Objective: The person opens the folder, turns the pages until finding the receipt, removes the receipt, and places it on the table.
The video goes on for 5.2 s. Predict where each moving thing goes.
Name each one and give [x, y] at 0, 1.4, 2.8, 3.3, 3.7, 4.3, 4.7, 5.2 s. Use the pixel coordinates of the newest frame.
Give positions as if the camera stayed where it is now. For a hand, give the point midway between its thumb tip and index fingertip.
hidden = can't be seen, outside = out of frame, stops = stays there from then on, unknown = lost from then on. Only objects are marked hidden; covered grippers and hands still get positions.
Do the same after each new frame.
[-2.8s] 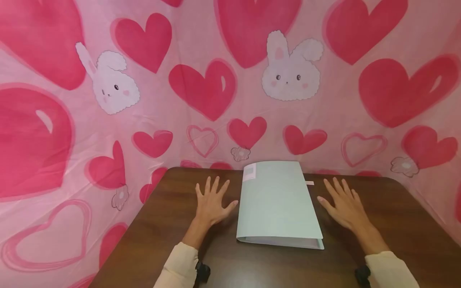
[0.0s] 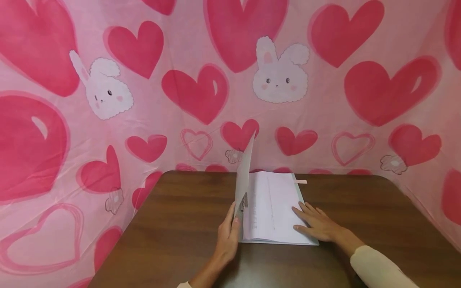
mint green folder: [263, 204] [246, 202] [240, 202] stops
left hand: [236, 211] [199, 190] [203, 197] [221, 209] [243, 217] [250, 225] stops

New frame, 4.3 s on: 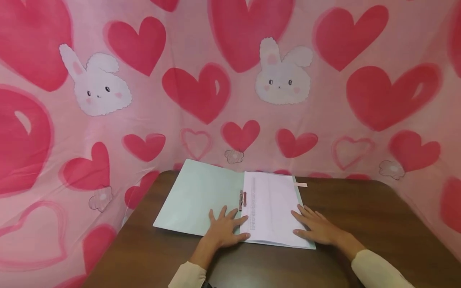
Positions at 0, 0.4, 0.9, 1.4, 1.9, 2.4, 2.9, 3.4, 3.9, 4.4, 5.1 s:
right hand: [294, 224] [295, 211] [292, 188] [288, 178] [287, 179] [287, 175] [287, 178] [290, 185] [292, 189] [294, 192] [295, 198]

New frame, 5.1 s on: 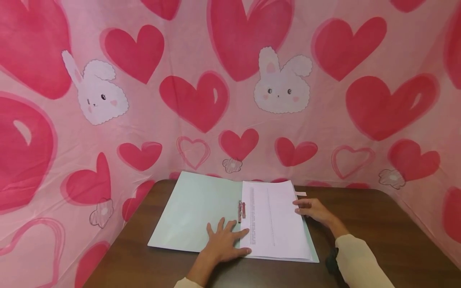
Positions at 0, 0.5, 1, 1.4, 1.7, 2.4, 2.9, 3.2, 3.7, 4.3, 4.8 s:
white page with sideways print: [273, 218] [272, 218] [272, 213] [271, 210] [269, 208] [261, 206] [254, 207] [252, 211] [237, 202] [226, 207] [222, 209]
left hand: [250, 242] [250, 242] [249, 241] [249, 239] [248, 232] [262, 190] [263, 182] [255, 181] [231, 185] [212, 195] [205, 204]
right hand: [295, 209] [294, 209] [293, 198] [288, 191] [283, 186] [267, 179] [262, 177] [262, 174] [273, 201] [281, 227] [287, 227]

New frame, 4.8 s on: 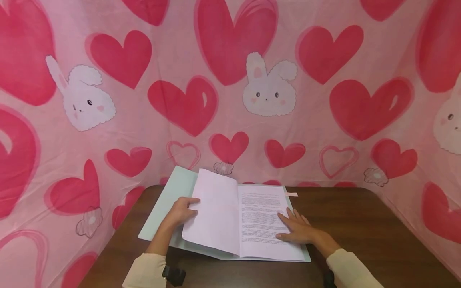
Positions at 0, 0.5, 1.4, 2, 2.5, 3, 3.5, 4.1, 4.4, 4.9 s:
left hand: [197, 208] [193, 215] [197, 226] [218, 230] [241, 239] [242, 244] stops

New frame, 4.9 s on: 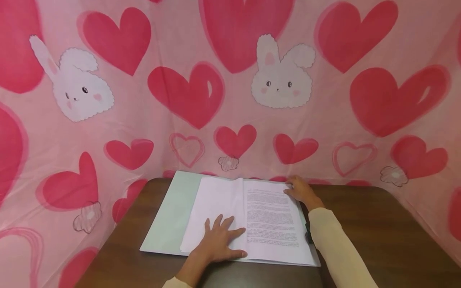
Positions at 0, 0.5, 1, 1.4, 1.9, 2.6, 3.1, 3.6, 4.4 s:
white page with dense paragraphs: [274, 220] [273, 220] [274, 219] [274, 220] [274, 220] [274, 220] [274, 217] [271, 211] [262, 206]
right hand: [286, 187] [286, 189] [290, 194] [291, 199] [293, 204] [295, 213] [296, 207] [288, 192] [264, 180]

